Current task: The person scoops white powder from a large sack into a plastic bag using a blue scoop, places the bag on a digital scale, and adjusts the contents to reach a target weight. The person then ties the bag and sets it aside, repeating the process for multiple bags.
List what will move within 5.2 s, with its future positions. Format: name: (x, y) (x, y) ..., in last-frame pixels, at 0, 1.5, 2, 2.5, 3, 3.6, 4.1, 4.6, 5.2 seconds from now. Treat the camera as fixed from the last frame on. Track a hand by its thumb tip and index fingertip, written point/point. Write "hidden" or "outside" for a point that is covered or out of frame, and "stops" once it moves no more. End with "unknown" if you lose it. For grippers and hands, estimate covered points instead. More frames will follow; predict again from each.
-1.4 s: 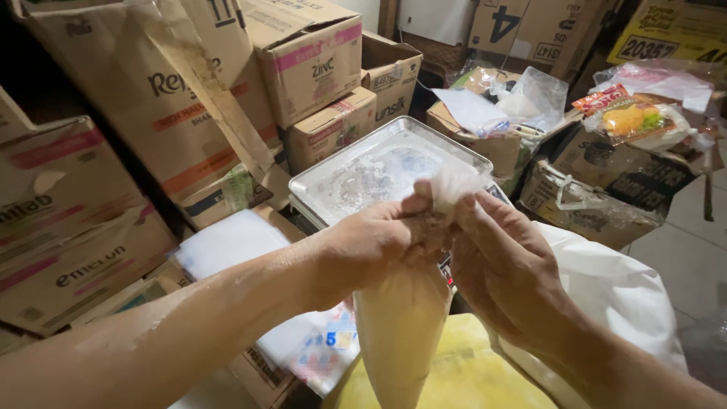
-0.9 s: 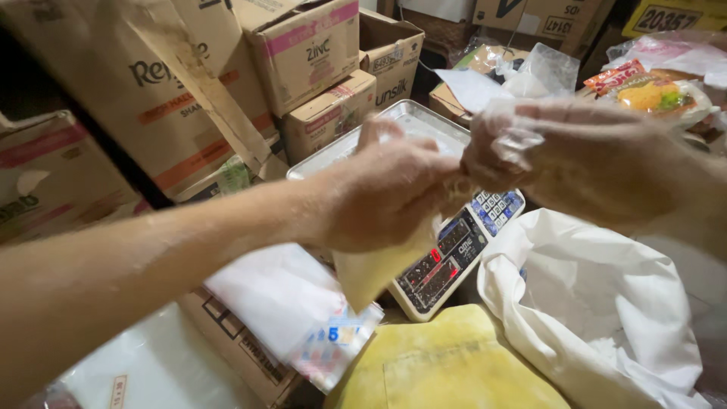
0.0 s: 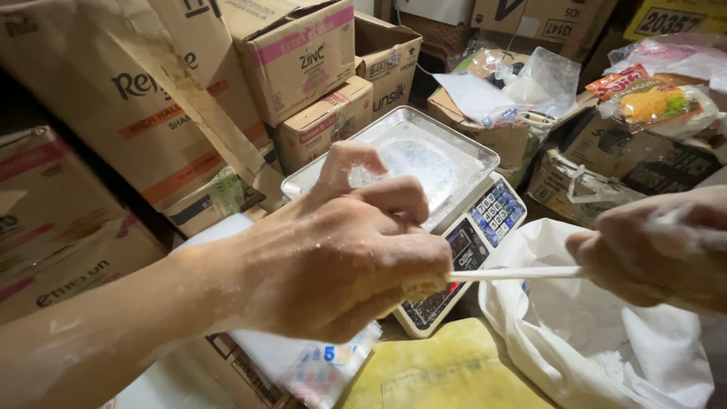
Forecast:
clear plastic bag of white powder: (437, 279) (523, 108) (409, 307) (410, 367) (396, 374) (394, 353) (392, 341) stops
left hand: (434, 292)/(422, 299) (509, 40)/(503, 60) (432, 252)/(432, 240) (391, 321)/(398, 306) (379, 319)/(381, 309) (366, 293)/(351, 285) (380, 292)/(376, 294) (379, 281)/(374, 281) (375, 293)/(379, 275)
right hand: (578, 272)/(600, 286) (476, 99)/(456, 114) (456, 224)/(434, 228) (414, 300)/(405, 294) (396, 312)/(391, 297) (385, 295)/(409, 270) (393, 299)/(388, 267) (388, 295)/(388, 296) (383, 277)/(385, 282)

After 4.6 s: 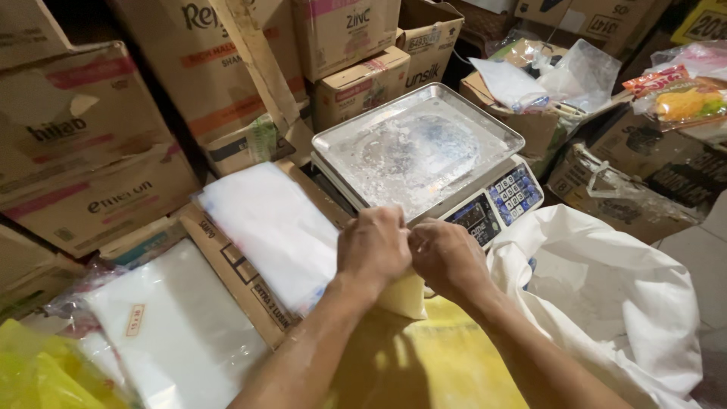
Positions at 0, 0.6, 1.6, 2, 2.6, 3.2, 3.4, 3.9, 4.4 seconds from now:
clear plastic bag of white powder: (406, 291) (405, 286) (403, 283) (408, 283) (439, 294) (509, 294) (581, 298) outside outside
left hand: (405, 231)/(400, 231) (400, 240)/(405, 227) (399, 250)/(403, 240) (407, 236)/(409, 234) (452, 206)/(451, 203) (497, 214)/(491, 211) (579, 237)/(565, 227) outside outside
right hand: (411, 245)/(410, 247) (408, 229)/(408, 237) (411, 228)/(411, 251) (398, 265)/(409, 217) (462, 289)/(429, 261) (525, 287)/(489, 263) (601, 287)/(561, 263) outside outside

